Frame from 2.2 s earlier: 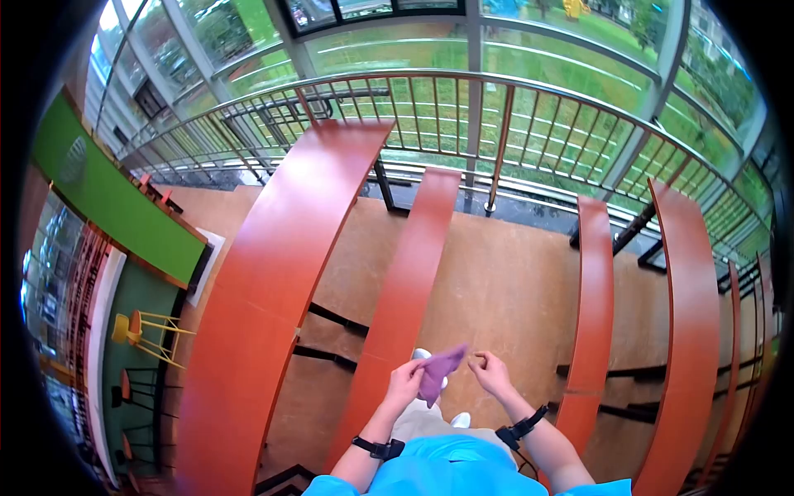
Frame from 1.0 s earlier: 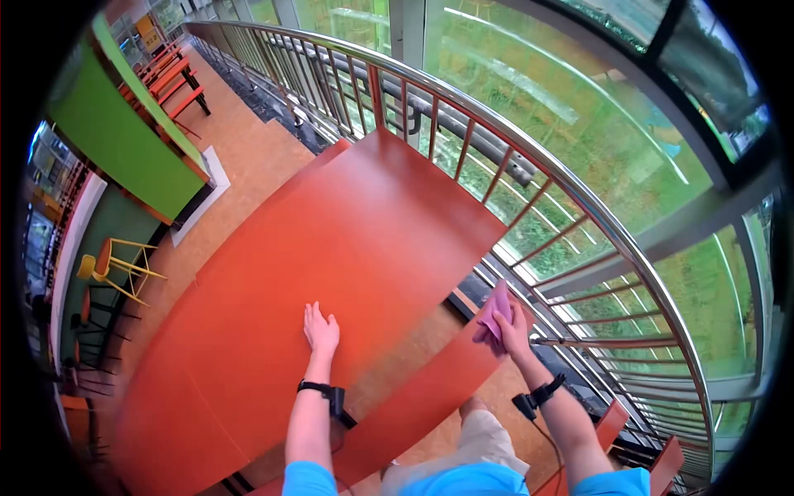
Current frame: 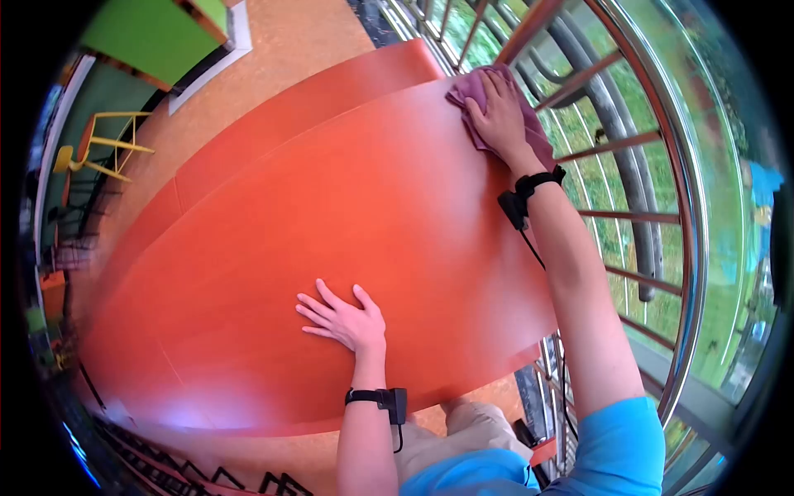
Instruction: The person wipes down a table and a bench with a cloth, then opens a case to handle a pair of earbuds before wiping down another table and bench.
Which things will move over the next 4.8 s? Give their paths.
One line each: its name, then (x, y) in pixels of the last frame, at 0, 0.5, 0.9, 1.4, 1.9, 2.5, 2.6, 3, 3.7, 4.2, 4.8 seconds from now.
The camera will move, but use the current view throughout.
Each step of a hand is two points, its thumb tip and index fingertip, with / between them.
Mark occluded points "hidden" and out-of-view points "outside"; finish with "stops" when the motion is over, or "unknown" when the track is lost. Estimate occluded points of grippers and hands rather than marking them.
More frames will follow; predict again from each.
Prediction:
purple cloth: (498, 114) (538, 326) (494, 228) (444, 150) (511, 311) (416, 113) (415, 124) (444, 334) (431, 262) (279, 184) (406, 390)
left hand: (353, 290)/(317, 283) (351, 290)/(315, 283) (350, 289)/(315, 282) (351, 290)/(316, 283) (352, 291)/(315, 282) (350, 291)/(315, 283) (348, 293)/(315, 283) (346, 298)/(315, 287) (212, 341)/(192, 330) unknown
right hand: (469, 99)/(482, 71) (521, 342)/(537, 316) (465, 228)/(464, 194) (410, 159)/(405, 129) (493, 338)/(487, 312) (373, 101)/(381, 75) (374, 118)/(378, 89) (419, 348)/(412, 322) (405, 246)/(416, 214) (251, 185)/(247, 154) (396, 403)/(391, 383)

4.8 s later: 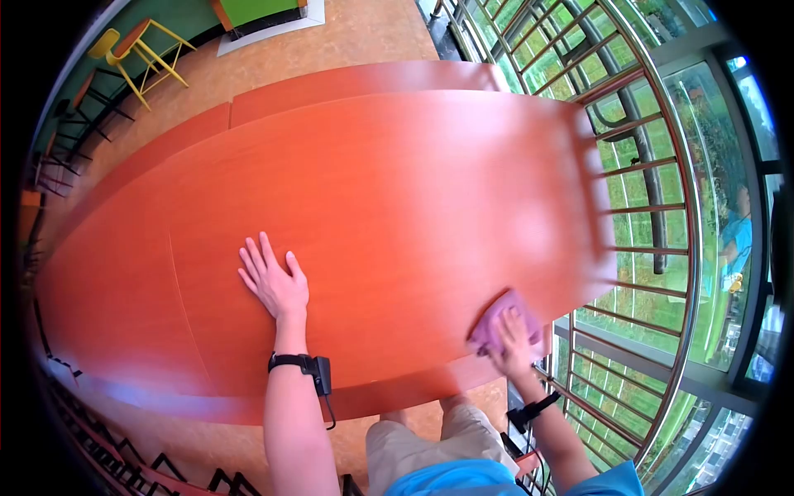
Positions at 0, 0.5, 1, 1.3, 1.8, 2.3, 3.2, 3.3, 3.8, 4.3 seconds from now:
purple cloth: (505, 326) (542, 185) (338, 191) (432, 338) (492, 308) (225, 365) (455, 249) (362, 259) (167, 200) (509, 274)
left hand: (287, 254)/(260, 235) (287, 254)/(259, 233) (282, 255)/(259, 233) (281, 255)/(260, 233) (284, 260)/(262, 236) (146, 291)/(135, 278) (141, 293)/(129, 280) (141, 293)/(128, 279) (144, 290)/(132, 277) (143, 288)/(136, 275)
right hand: (488, 346)/(494, 318) (536, 157)/(559, 152) (312, 207)/(304, 173) (417, 371)/(400, 345) (482, 297)/(503, 275) (221, 387)/(203, 363) (439, 220)/(473, 204) (345, 245)/(373, 217) (149, 221)/(141, 194) (499, 260)/(519, 240)

